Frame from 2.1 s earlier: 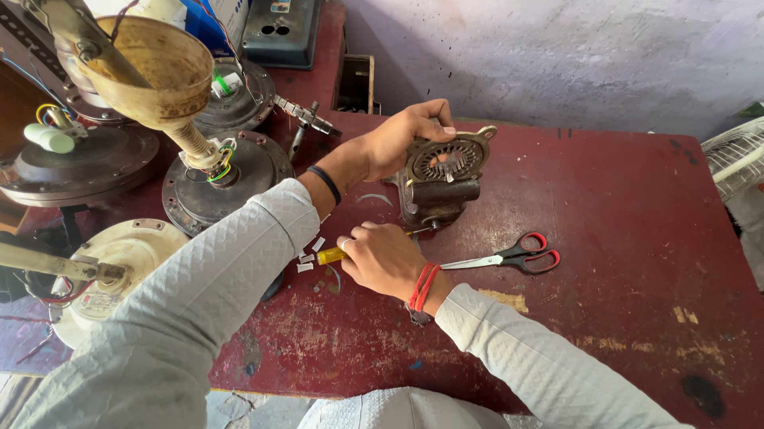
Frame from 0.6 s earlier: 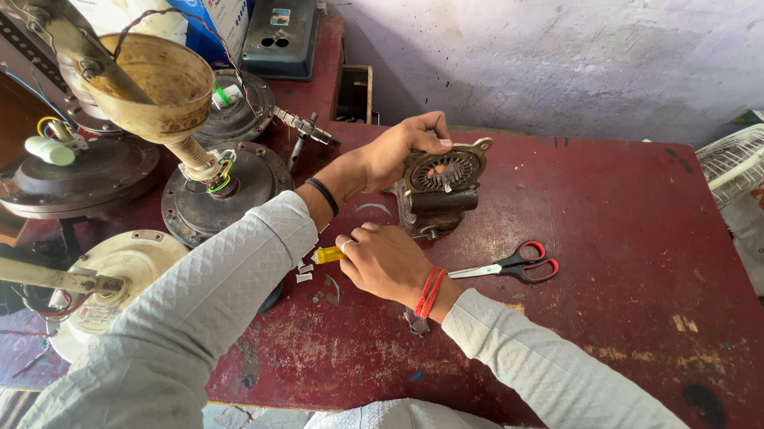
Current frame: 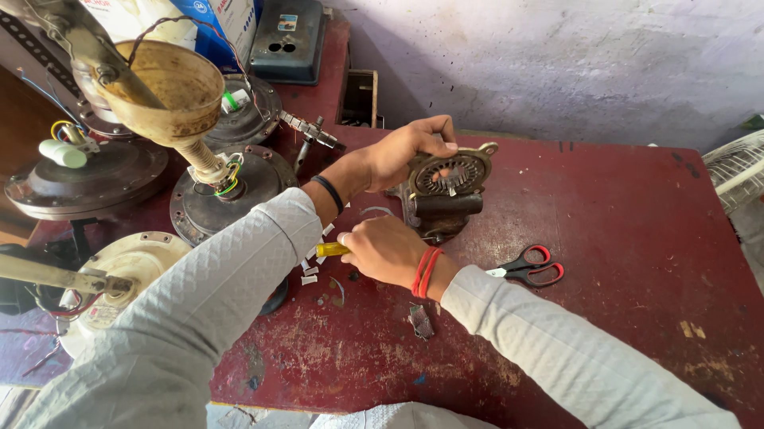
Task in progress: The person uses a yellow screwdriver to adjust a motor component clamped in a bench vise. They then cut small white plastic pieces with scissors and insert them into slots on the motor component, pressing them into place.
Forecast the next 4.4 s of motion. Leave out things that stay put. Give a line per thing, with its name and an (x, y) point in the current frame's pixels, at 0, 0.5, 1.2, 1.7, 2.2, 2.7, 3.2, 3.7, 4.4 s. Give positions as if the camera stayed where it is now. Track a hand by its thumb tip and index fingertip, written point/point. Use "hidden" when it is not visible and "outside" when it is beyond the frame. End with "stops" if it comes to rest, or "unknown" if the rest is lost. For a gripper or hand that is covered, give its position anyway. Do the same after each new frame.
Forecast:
yellow screwdriver: (337, 249) (407, 220) (511, 218) (505, 239) (508, 238) (515, 275) (386, 296) (370, 278) (368, 266)
red and black scissors: (507, 272) (507, 272) (507, 272) (509, 290) (509, 309) stops
left hand: (454, 148)/(449, 148) (452, 144)/(446, 146) (454, 144)/(446, 146) (455, 145)/(447, 147) (453, 147)/(447, 148) (449, 157)/(456, 142) (380, 227)/(375, 220) (355, 289)/(362, 279) (350, 275)/(356, 263)
right hand: (344, 259)/(352, 249) (393, 228)/(394, 218) (527, 209)/(527, 208) (525, 236)/(542, 232) (530, 243)/(525, 233) (531, 266)/(505, 255) (395, 299)/(392, 284) (381, 282)/(376, 265) (375, 272)/(372, 256)

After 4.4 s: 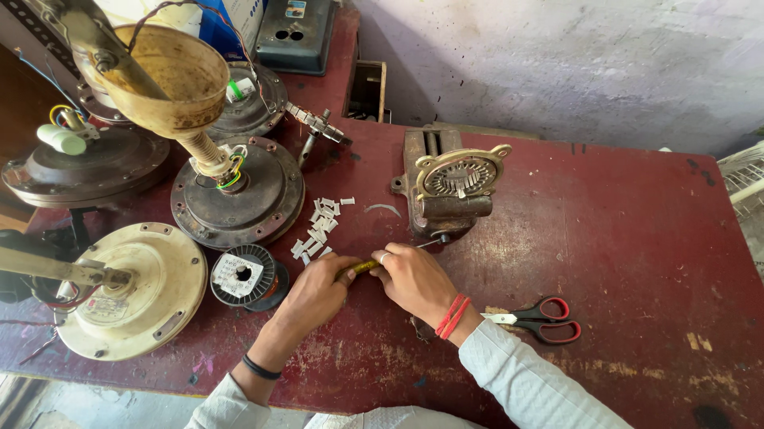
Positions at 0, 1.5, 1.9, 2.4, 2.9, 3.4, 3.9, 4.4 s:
yellow screwdriver: (370, 265) (389, 239) (418, 236) (412, 232) (429, 210) (503, 206) (517, 203) (504, 207)
left hand: (352, 273)/(358, 261) (367, 244)/(370, 235) (398, 212)/(405, 201) (383, 203)/(384, 221) (446, 197)/(434, 228) (512, 206)/(509, 212) (524, 218)/(516, 205) (456, 217)/(421, 163)
right hand: (378, 271)/(375, 255) (445, 221)/(479, 188) (444, 219)/(478, 187) (477, 173)/(478, 158) (476, 172)/(468, 167) (483, 176)/(475, 169) (499, 212)/(514, 183) (507, 202)/(512, 193)

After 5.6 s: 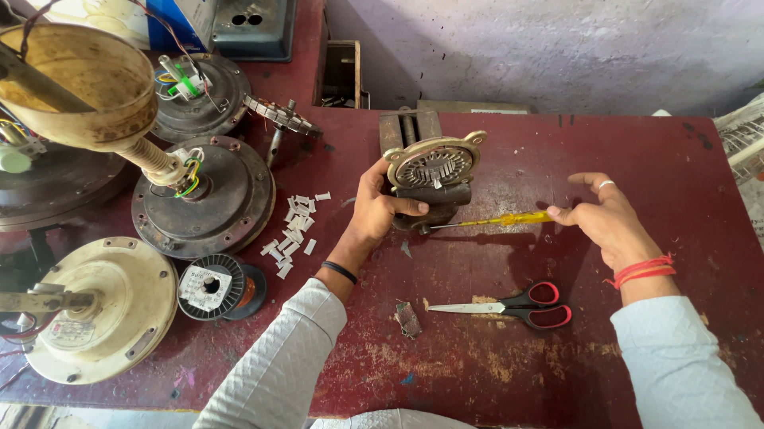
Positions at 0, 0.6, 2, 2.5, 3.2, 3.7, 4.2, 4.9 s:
yellow screwdriver: (499, 220) (540, 267) stops
round slotted motor stator: (433, 166) (430, 164) (412, 182) (407, 181) (411, 181) stops
left hand: (426, 211)/(421, 165) (422, 211)/(418, 165) (402, 225)/(404, 187) (412, 204)/(407, 175) (395, 202)/(401, 176) (399, 204)/(401, 174) stops
right hand: (552, 213)/(569, 181) (541, 221)/(544, 202) (409, 203)/(416, 202) (419, 202)/(457, 182) (410, 204)/(415, 184) (415, 205)/(413, 174) (413, 204)/(415, 184) (418, 202)/(417, 180)

